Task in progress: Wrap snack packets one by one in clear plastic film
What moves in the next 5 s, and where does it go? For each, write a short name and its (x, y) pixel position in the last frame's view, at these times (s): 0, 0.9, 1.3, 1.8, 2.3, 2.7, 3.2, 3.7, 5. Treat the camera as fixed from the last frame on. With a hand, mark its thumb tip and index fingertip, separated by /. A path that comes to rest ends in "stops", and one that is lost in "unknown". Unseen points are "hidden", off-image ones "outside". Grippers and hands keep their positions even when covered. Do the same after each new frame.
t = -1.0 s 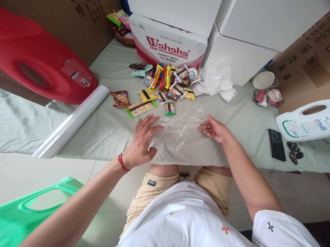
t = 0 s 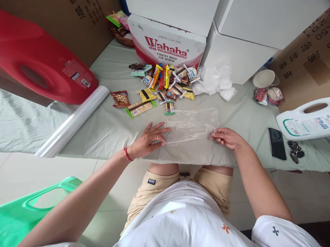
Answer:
clear plastic film sheet: (190, 126) (192, 134) (188, 136) (185, 136) stops
film-wrapped red and pink snacks: (268, 96) (268, 96) (268, 96) (268, 96) (268, 96) (267, 95) (264, 86) (260, 77) (260, 77)
left hand: (164, 143)/(164, 147) (192, 126)/(196, 120) (186, 125)/(188, 116) (179, 123)/(182, 113) (169, 124)/(170, 112) (168, 124)/(170, 111) (168, 124)/(170, 110) (167, 123)/(170, 112) (169, 124)/(170, 114)
right hand: (211, 135)/(213, 135) (210, 140)/(210, 143) (217, 152)/(217, 156) (202, 136)/(200, 126) (250, 117)/(257, 115) (270, 92)/(275, 92) unknown

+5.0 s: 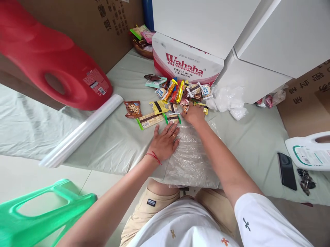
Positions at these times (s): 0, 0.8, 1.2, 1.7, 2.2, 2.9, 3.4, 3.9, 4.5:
brown and white snack packets: (185, 106) (190, 146) (193, 145) (192, 146) (190, 145) (189, 145) (190, 146) (190, 146) (188, 147)
right hand: (182, 113)/(190, 107) (195, 156)/(184, 139) (195, 152)/(191, 141) (192, 133)/(189, 125) (197, 148)/(192, 149) (198, 157)/(192, 159) stops

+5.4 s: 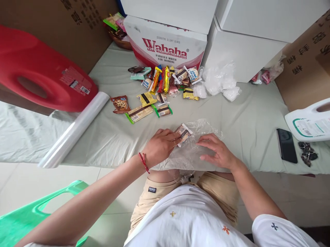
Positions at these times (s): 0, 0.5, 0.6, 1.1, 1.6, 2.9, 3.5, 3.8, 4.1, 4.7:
clear plastic film sheet: (188, 145) (189, 146) (189, 147) (179, 139) (171, 139) (177, 138) (180, 139) (188, 142) (193, 140) (187, 142)
brown and white snack packets: (183, 134) (183, 134) (184, 133) (180, 137) (177, 136) (177, 138) (180, 138) stops
left hand: (175, 143)/(184, 140) (174, 142)/(184, 140) (174, 142)/(184, 140) (170, 143)/(181, 140) (168, 146)/(167, 147) (160, 133)/(157, 138) (178, 141)/(179, 143) (178, 143)/(180, 141) (177, 142)/(179, 140) (175, 144)/(178, 141)
right hand: (199, 157)/(194, 144) (204, 151)/(197, 151) (203, 148)/(196, 147) (180, 126)/(179, 129) (181, 126)/(182, 129) (193, 127)/(190, 124) (184, 136)/(183, 129) (199, 140)/(199, 137) (220, 130)/(218, 130) (203, 142)/(203, 144)

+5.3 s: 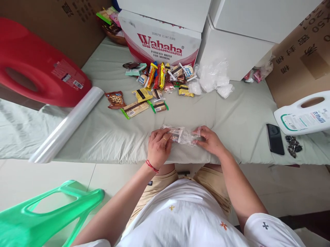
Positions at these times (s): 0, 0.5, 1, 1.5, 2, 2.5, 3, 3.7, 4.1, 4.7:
clear plastic film sheet: (182, 136) (188, 136) (187, 136) (186, 135) (186, 135) (187, 135) (185, 137) (171, 139) (175, 135) (168, 134)
brown and white snack packets: (175, 134) (175, 135) (175, 135) (174, 134) (175, 134) (175, 134) (177, 137) (170, 139) (174, 135) (168, 134)
left hand: (170, 137)/(173, 136) (170, 138)/(173, 135) (170, 138)/(173, 135) (170, 138)/(173, 135) (171, 137)/(173, 136) (170, 138)/(173, 136) (174, 140)/(177, 133) (162, 141)/(160, 128) (165, 132)/(165, 130) (160, 131)/(164, 130)
right hand: (193, 140)/(191, 135) (212, 138)/(210, 139) (217, 134)/(212, 134) (195, 138)/(194, 136) (202, 131)/(203, 135) (220, 119)/(215, 110) (196, 137)/(198, 138) (171, 135)/(170, 135) (165, 157)/(161, 144) (169, 143)/(161, 137)

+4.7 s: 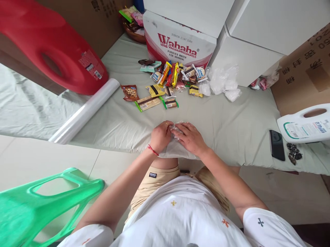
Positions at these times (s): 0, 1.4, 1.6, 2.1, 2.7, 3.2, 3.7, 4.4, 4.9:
clear plastic film sheet: (177, 130) (249, 110) (258, 88) (266, 91) stops
brown and white snack packets: (177, 130) (249, 110) (258, 88) (266, 91) stops
crumpled clear plastic film sheet: hidden (204, 88) (204, 88) (204, 88) (201, 99) (201, 102) (205, 104) (205, 100) (203, 105)
left hand: (170, 126)/(173, 125) (203, 110)/(201, 115) (203, 110)/(201, 115) (199, 97)/(196, 103) (199, 95)/(196, 101) (203, 102)/(199, 106) (196, 93)/(195, 98) (193, 93)/(190, 101) (193, 94)/(190, 101)
right hand: (178, 137)/(171, 131) (256, 102)/(258, 105) (263, 83)/(260, 87) (205, 96)/(204, 99) (200, 106)/(200, 108) (206, 103)/(205, 106) (217, 103)/(216, 107) (212, 102)/(211, 107) (218, 100)/(216, 106)

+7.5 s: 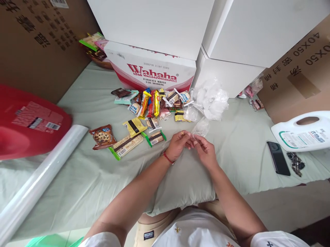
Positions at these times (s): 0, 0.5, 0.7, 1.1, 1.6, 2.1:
crumpled clear plastic film sheet: (200, 130) (201, 134) (204, 133) (199, 139) (206, 150) (207, 155)
left hand: (193, 134)/(192, 139) (196, 137)/(193, 140) (200, 142)/(195, 140) (191, 135)/(188, 137) (180, 130)/(177, 131) (185, 138)/(184, 138)
right hand: (193, 142)/(191, 136) (198, 140)/(196, 140) (197, 139)/(197, 141) (210, 140)/(211, 142) (223, 181)/(224, 186) (214, 142)/(211, 142)

